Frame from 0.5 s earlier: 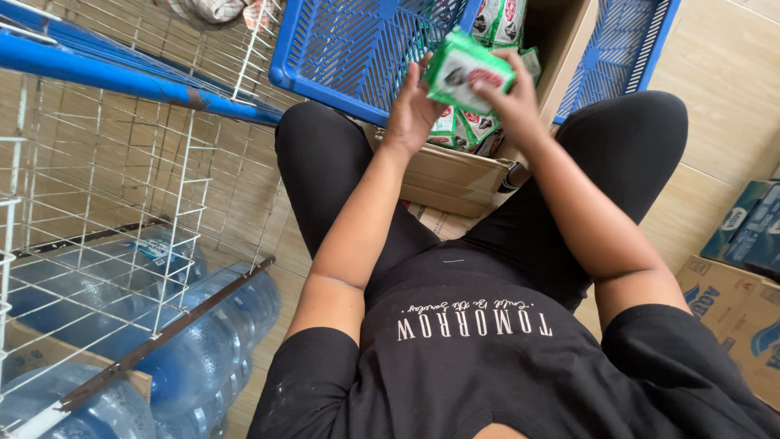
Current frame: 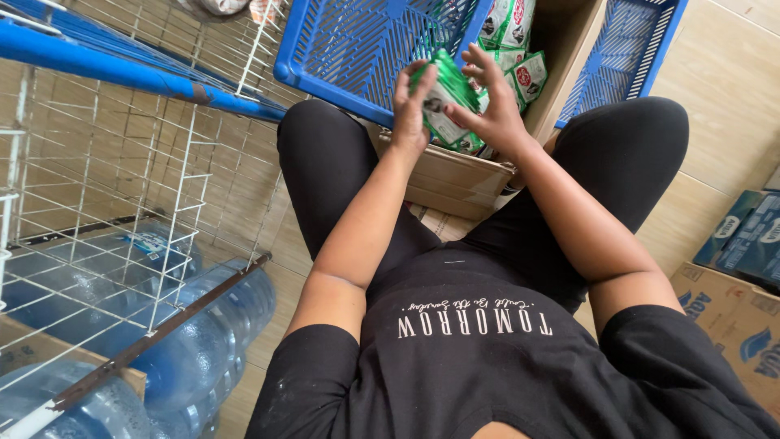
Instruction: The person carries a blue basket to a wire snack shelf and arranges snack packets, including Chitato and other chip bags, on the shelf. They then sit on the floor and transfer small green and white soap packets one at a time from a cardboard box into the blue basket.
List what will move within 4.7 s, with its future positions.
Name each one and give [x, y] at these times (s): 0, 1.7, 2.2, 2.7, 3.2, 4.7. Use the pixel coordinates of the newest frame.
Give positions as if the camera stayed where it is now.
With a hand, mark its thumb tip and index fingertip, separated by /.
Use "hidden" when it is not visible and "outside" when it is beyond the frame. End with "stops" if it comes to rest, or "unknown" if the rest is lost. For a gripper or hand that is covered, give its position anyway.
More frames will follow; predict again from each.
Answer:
green and white sachet strip: [447, 90] outside stops
green and white sachet strip: hidden [502, 116] [502, 116] [508, 99] [520, 75] [499, 87]
left hand: [428, 74]/[424, 65] [443, 98]/[446, 88] [436, 89]/[441, 81] [463, 54]/[464, 43] [498, 99]/[508, 63] [469, 116]/[476, 108]
right hand: [446, 111]/[473, 47] [448, 26]/outside [506, 100]/[508, 74] [523, 107]/[511, 90] [555, 66]/[547, 50] [522, 69]/[522, 45]

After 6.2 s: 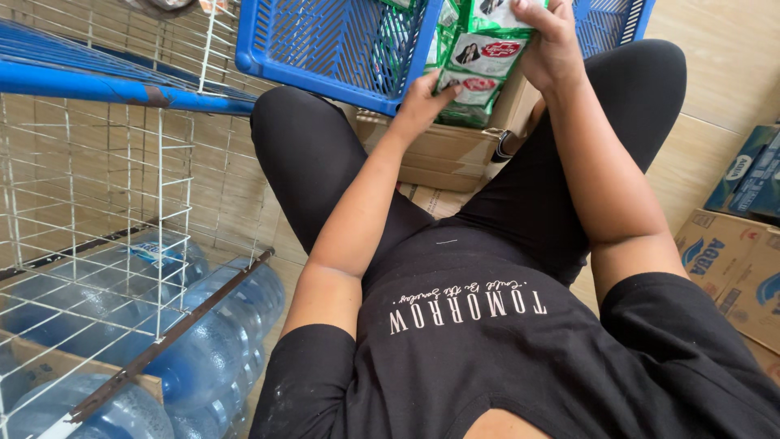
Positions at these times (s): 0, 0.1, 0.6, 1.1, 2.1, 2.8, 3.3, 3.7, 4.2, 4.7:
green and white sachet strip: [485, 55] [477, 51] [450, 52] [476, 53] [441, 53] [439, 43] [441, 45] [449, 12] outside [212, 136]
left hand: [461, 86]/[463, 73] [450, 76]/[450, 65] [407, 60]/[427, 46] [464, 89]/[468, 83] [430, 64]/[428, 47] [401, 49]/[417, 41] [418, 51]/[401, 19] outside outside [193, 150]/[196, 128]
right hand: [519, 7]/[518, 3] [518, 11]/[516, 5] [454, 49]/[460, 6] [497, 18]/[495, 2] [446, 59]/[450, 15] [439, 57]/[446, 17] [443, 71]/[445, 42] [444, 40]/[457, 5] [387, 6]/outside outside

